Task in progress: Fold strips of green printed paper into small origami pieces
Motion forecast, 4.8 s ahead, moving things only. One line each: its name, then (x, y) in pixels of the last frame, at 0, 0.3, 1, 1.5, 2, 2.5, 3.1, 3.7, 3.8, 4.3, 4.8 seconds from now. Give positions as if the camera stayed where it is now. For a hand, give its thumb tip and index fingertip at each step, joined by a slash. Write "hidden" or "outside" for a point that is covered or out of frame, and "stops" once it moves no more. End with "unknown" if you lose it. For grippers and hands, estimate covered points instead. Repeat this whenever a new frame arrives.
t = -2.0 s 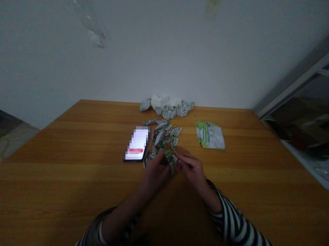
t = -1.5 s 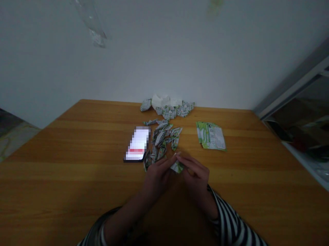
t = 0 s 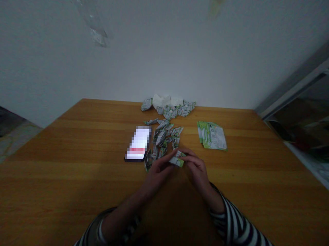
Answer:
left hand: (175, 166)/(177, 150) (176, 160)/(174, 146) (177, 161)/(175, 150) (175, 166)/(178, 151) (175, 167)/(178, 155) (177, 167)/(178, 159) (174, 160)/(173, 164) (172, 161)/(177, 163) (172, 161)/(176, 164) (173, 163)/(175, 157) (173, 163)/(175, 160)
right hand: (185, 160)/(179, 160) (179, 162)/(181, 154) (186, 160)/(182, 159) (180, 160)/(177, 162) (180, 159)/(180, 165) (179, 160)/(181, 168) (176, 163)/(178, 163) (182, 158)/(182, 160) (182, 157)/(183, 159) (184, 163)/(180, 156) (181, 165)/(181, 164)

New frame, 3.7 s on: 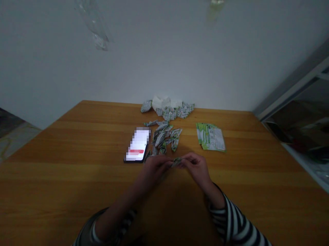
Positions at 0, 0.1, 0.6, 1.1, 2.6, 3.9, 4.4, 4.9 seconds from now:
left hand: (172, 162)/(176, 164) (172, 162)/(175, 165) (173, 164)/(174, 158) (173, 164)/(174, 161) (174, 159)/(172, 164) (175, 162)/(174, 161) stops
right hand: (181, 159)/(182, 161) (182, 158)/(182, 160) (183, 164)/(179, 157) (181, 166)/(180, 164) (176, 165)/(177, 157) (181, 161)/(182, 163) (180, 164)/(181, 164) (181, 161)/(181, 163)

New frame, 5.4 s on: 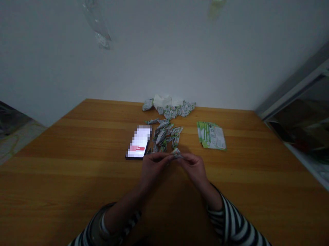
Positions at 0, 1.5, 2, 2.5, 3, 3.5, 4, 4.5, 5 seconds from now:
green printed paper strip folded into origami: (176, 154) (178, 159) (180, 159) (180, 157) (174, 159) (176, 162) (177, 168) (177, 169) (178, 165)
left hand: (173, 157)/(172, 156) (176, 160)/(170, 155) (176, 160)/(175, 153) (177, 165)/(183, 160) (171, 156)/(176, 152) (173, 160)/(174, 154) (173, 164)/(171, 171) stops
right hand: (176, 159)/(176, 157) (176, 159)/(183, 154) (179, 159)/(179, 149) (177, 162)/(174, 148) (179, 160)/(175, 159) (171, 166)/(169, 169) (172, 171)/(170, 177) (171, 175)/(169, 176) (174, 170)/(175, 177)

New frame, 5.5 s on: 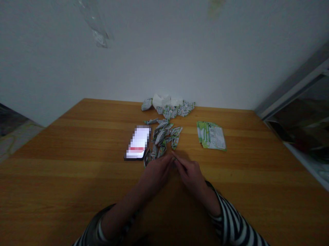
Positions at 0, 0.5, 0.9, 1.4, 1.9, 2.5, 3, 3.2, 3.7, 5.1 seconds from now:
green printed paper strip folded into origami: (178, 164) (177, 162) (178, 158) (174, 160) (178, 157) (176, 160) (171, 157) (174, 157) (173, 162) hidden
left hand: (172, 162)/(174, 166) (172, 159)/(177, 161) (168, 157)/(172, 158) (167, 156)/(172, 157) (172, 160)/(178, 157) (173, 164)/(172, 163) (170, 159)/(166, 151) (171, 162)/(171, 158) (162, 165)/(169, 165) (157, 149)/(152, 138)
right hand: (176, 163)/(170, 154) (182, 157)/(176, 157) (189, 156)/(183, 156) (178, 168)/(175, 161) (183, 161)/(177, 162) (177, 162)/(180, 162) (172, 164)/(174, 160) (177, 160)/(177, 167) (172, 172)/(175, 157) (183, 155)/(177, 147)

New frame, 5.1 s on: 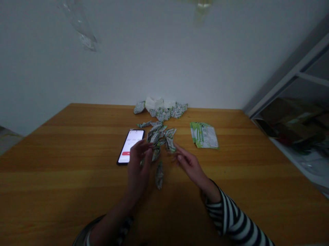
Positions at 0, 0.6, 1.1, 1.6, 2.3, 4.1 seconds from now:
green and white printed paper sheet: (205, 135) (202, 134) (202, 136) (169, 157) (177, 154) (181, 166)
left hand: (151, 151)/(145, 141) (169, 194)/(176, 161) (166, 167)/(175, 155) (164, 157)/(169, 151) (166, 153)/(173, 148) (176, 165)/(180, 162)
right hand: (177, 156)/(172, 148) (197, 145)/(204, 133) (203, 143)/(200, 135) (167, 187)/(156, 185) (183, 153)/(182, 150) unknown

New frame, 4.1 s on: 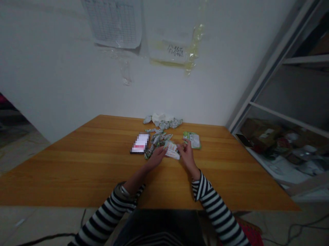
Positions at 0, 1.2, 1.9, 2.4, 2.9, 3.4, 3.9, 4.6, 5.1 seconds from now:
green and white printed paper sheet: (173, 150) (172, 161) (175, 156) (176, 150) (171, 146) (172, 147) (173, 148) (172, 149) (172, 163)
left hand: (170, 150)/(172, 151) (172, 152)/(172, 159) (175, 157)/(175, 162) (171, 150)/(169, 140) (170, 151)/(171, 148) (169, 149)/(169, 144) (170, 150)/(172, 146) (170, 148)/(173, 148) (173, 158)/(170, 161)

